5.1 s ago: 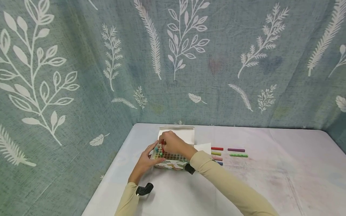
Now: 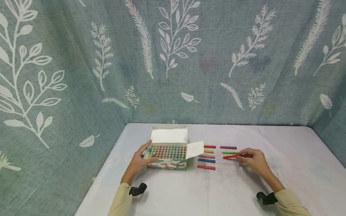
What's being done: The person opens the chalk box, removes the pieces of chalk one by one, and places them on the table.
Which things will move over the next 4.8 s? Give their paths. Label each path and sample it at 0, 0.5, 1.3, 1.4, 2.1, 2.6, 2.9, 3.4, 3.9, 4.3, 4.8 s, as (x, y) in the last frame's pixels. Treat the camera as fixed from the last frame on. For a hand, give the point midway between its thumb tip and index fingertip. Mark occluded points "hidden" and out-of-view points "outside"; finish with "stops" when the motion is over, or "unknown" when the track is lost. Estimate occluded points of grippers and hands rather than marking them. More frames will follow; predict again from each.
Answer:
right hand: (230, 155) (232, 159) (212, 150) (208, 147) (177, 143) (161, 146) (153, 149) (146, 155) (145, 155) (145, 150) (149, 144)

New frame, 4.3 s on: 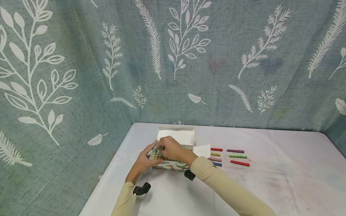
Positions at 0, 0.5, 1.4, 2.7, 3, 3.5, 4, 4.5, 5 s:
mint green chalk stick: (161, 152) (163, 150) (172, 145) (201, 142) (207, 144) (218, 147) (228, 154) (235, 160) (240, 167)
right hand: (152, 150) (155, 145) (168, 141) (199, 139) (207, 141) (218, 145) (228, 151) (235, 159) (239, 165)

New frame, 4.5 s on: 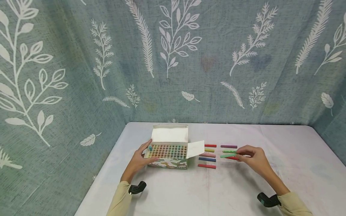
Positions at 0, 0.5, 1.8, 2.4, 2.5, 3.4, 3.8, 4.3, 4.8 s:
mint green chalk stick: (228, 155) (233, 162) hidden hidden hidden (235, 161) stops
right hand: (228, 154) (232, 160) (203, 148) (180, 141) (177, 141) (151, 146) (145, 148) (143, 148) (142, 147)

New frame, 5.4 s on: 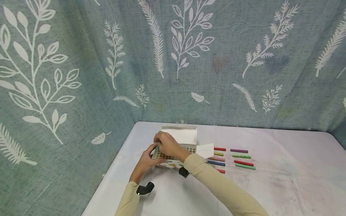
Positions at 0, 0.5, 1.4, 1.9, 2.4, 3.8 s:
teal chalk stick: (158, 147) (163, 142) (189, 137) (208, 140) (222, 146) (244, 173)
right hand: (149, 143) (156, 137) (186, 134) (207, 137) (222, 144) (245, 172)

